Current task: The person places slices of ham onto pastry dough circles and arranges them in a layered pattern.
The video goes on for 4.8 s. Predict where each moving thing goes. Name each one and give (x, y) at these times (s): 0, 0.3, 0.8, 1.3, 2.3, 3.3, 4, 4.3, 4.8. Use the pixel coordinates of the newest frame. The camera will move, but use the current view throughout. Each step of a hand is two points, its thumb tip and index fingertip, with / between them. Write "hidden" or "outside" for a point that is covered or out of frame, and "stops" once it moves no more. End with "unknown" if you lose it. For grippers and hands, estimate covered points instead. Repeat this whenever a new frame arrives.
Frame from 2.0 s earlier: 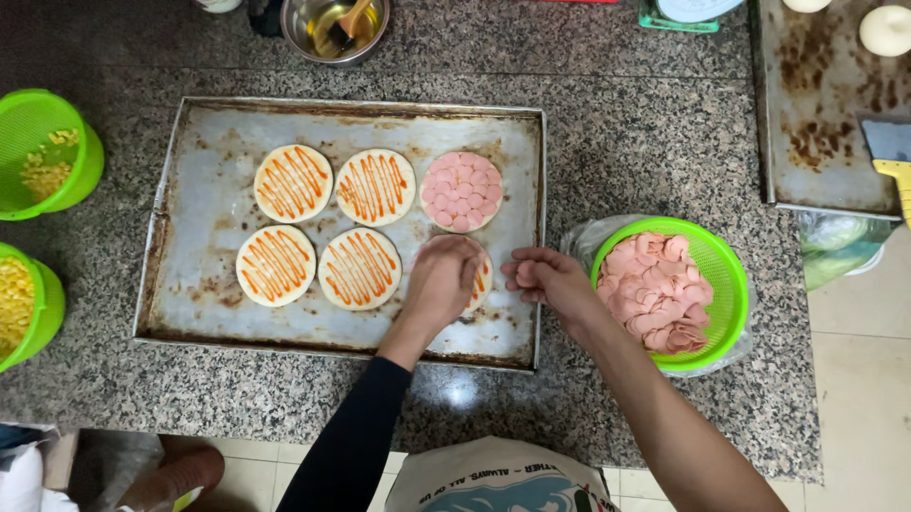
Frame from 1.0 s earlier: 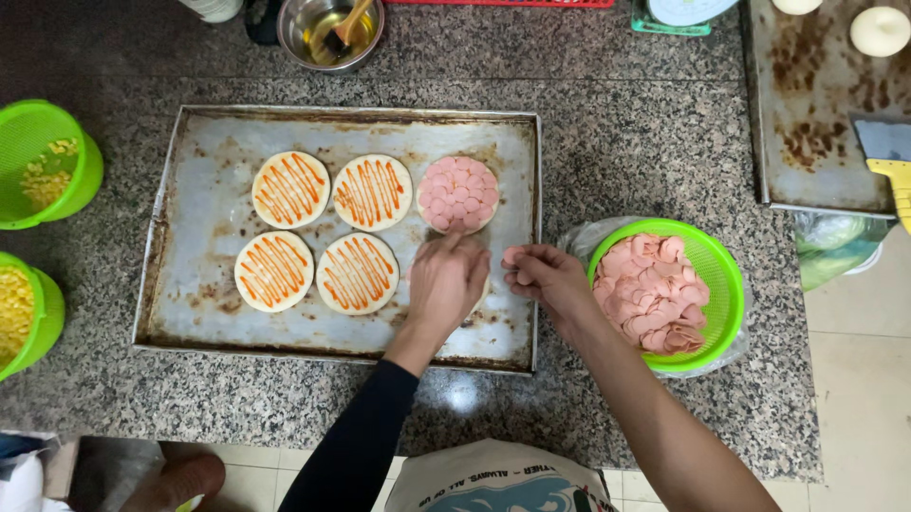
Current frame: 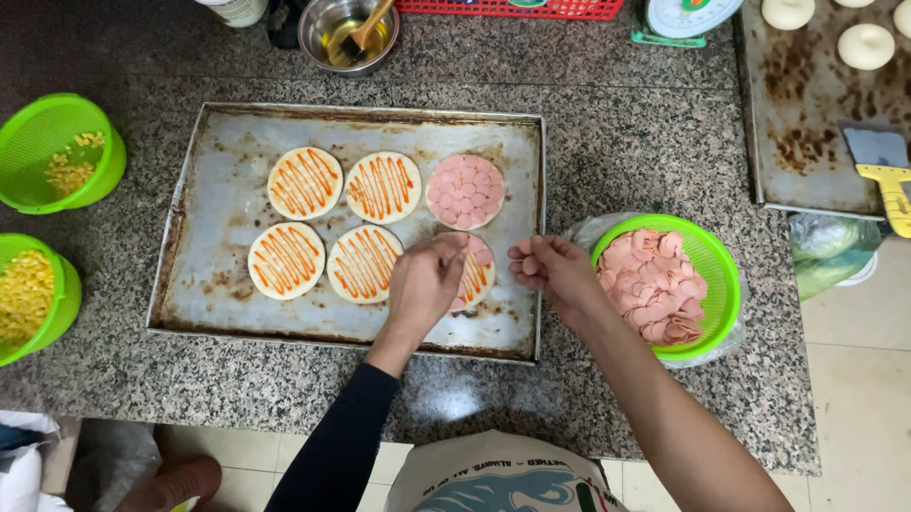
small handful of pink ham slices: (528, 259) (536, 266) (524, 261) (503, 269) (522, 271) (484, 265) (485, 273) (505, 268) (515, 269)
left hand: (464, 251)/(456, 258) (484, 280)/(487, 282) (483, 269)/(477, 272) (488, 267)/(484, 268) (478, 286)/(467, 294) (480, 273)/(483, 268) (481, 278)/(485, 260) (452, 258)/(451, 243) (467, 292)/(459, 287)
right hand: (537, 239)/(524, 247) (538, 249)/(533, 243) (523, 253)/(519, 250) (505, 265)/(499, 262) (520, 264)/(527, 252) (495, 266)/(492, 250) (487, 270)/(483, 252) (506, 259)/(504, 248) (519, 260)/(513, 251)

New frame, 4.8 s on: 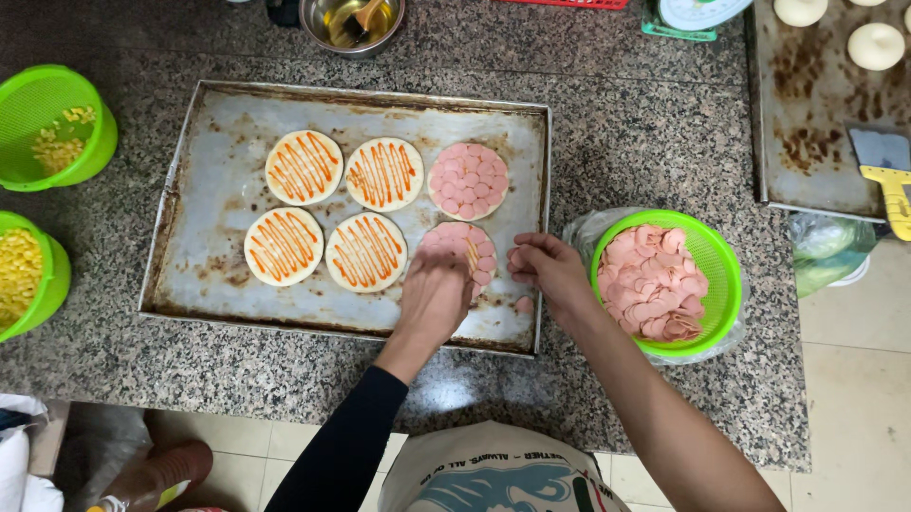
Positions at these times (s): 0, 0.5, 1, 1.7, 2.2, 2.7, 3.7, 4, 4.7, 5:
small handful of pink ham slices: (517, 259) (527, 250) (547, 246) (483, 248) (516, 246) (510, 244) (460, 251) hidden hidden hidden
left hand: (469, 281)/(461, 275) (482, 269)/(475, 270) (529, 298)/(525, 297) (476, 252)/(471, 240) (469, 238)/(474, 232) (466, 234)/(459, 236) (466, 251)/(468, 245) (465, 248)/(463, 246) (527, 244)/(521, 244) (619, 307)/(628, 288)
right hand: (521, 250)/(516, 241) (543, 234)/(533, 229) (564, 228)/(549, 224) (485, 256)/(481, 253) (514, 241)/(517, 229) (520, 233)/(515, 225) (520, 229)/(510, 226) (521, 231)/(511, 230) (693, 233)/(688, 226) (700, 281)/(707, 264)

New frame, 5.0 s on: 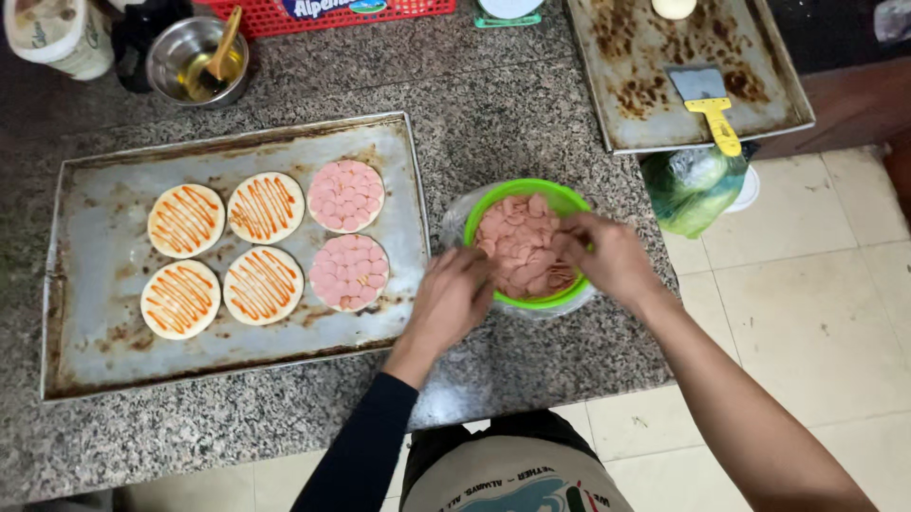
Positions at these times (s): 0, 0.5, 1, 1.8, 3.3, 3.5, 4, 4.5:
handful of pink ham slices: hidden (537, 263) (537, 250) (422, 267) (349, 274) (351, 279) (374, 276) (374, 282)
left hand: (489, 284)/(494, 266) (487, 302)/(480, 285) (499, 289)/(497, 275) (399, 274)/(393, 257) (326, 284)/(330, 254) (334, 283)/(340, 265) (341, 278)/(340, 273) (362, 283)/(361, 287)
right hand: (560, 243)/(563, 226) (546, 271)/(547, 268) (549, 236)/(538, 230) (428, 246)/(408, 256) (353, 273)/(349, 263) (359, 274)/(356, 246) (382, 271)/(376, 266) (377, 284)/(380, 289)

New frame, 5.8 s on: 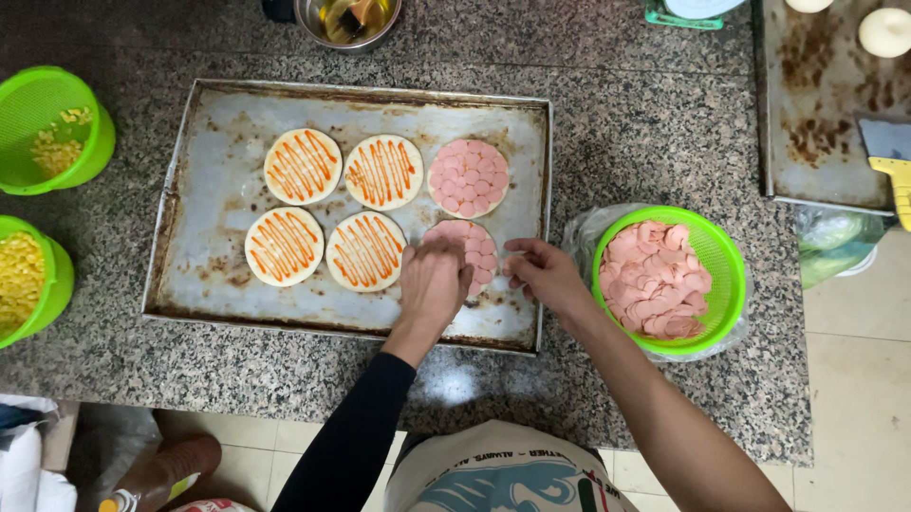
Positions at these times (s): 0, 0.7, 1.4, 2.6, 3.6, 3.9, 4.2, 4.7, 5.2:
metal baking tray with dough circles: (356, 212) (356, 212) (356, 212) (356, 212) (356, 212) (356, 212) (361, 207) (306, 252) (269, 291)
handful of pink ham slices: (514, 267) (474, 264) (452, 272) (433, 158) (424, 162) (386, 162) (368, 205) (395, 258) (316, 268)
left hand: (469, 268)/(460, 257) (453, 273)/(458, 255) (372, 296)/(369, 288) (378, 139)/(380, 143) (326, 126)/(326, 126) (247, 219)/(251, 214) (281, 321)/(262, 298) (292, 382)/(270, 375) (216, 351)/(216, 358)
right hand: (511, 261)/(505, 252) (472, 269)/(467, 261) (443, 267)/(440, 264) (430, 144)/(427, 144) (421, 146)/(419, 148) (383, 149)/(382, 151) (355, 191)/(354, 189) (380, 250)/(378, 245) (299, 262)/(292, 264)

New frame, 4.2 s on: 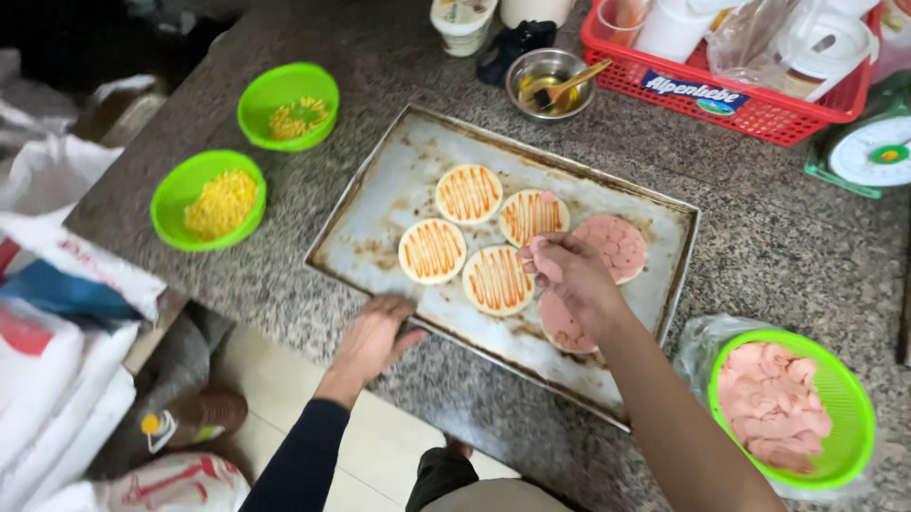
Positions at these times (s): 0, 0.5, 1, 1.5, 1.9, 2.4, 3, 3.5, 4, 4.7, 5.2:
metal baking tray with dough circles: (510, 256) (447, 278) (417, 301) stops
handful of pink ham slices: (545, 262) (543, 314) (484, 299) (466, 285) (483, 269) (480, 257) (485, 257) (473, 264) (463, 262) (491, 260) (476, 265)
left hand: (422, 333)/(411, 306) (407, 391)/(388, 377) (377, 340)/(371, 346) (447, 284)/(449, 268) (410, 256)/(405, 265) (437, 246)/(431, 252) (438, 249)/(428, 249) (456, 250)/(457, 244) (444, 257)/(439, 263) (437, 259)/(430, 261) (435, 250)/(425, 257)
right hand: (540, 246)/(535, 243) (534, 303)/(530, 297) (474, 290)/(463, 288) (471, 285)/(458, 279) (474, 261)/(468, 259) (477, 250)/(469, 243) (481, 246)/(476, 242) (472, 252)/(460, 234) (465, 252)/(460, 254) (491, 249)/(485, 251) (479, 259)/(470, 259)

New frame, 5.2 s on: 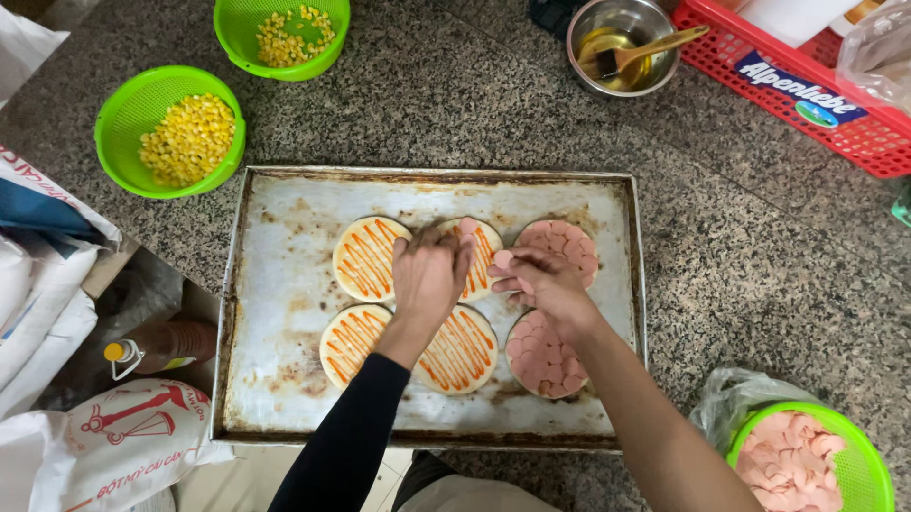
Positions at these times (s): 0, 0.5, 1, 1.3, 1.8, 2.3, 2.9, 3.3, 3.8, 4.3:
handful of pink ham slices: (511, 267) (515, 276) (507, 278) (507, 278) (502, 281) (503, 281) (492, 271) (506, 276) (516, 278) (525, 276)
left hand: (468, 247)/(454, 250) (438, 262)/(429, 265) (461, 270)/(454, 270) (461, 272)/(449, 273) (480, 273)/(476, 271) (483, 275)/(486, 264) (475, 262)/(479, 263) (445, 263)/(437, 266) (462, 285)/(453, 285) (483, 281)/(470, 290)
right hand: (515, 262)/(505, 256) (508, 268)/(498, 254) (509, 267)/(502, 266) (513, 266)/(502, 263) (507, 269)/(495, 264) (504, 268)/(492, 264) (499, 268)/(493, 264) (502, 276)/(507, 266) (513, 278)/(509, 270) (523, 278)/(517, 270)

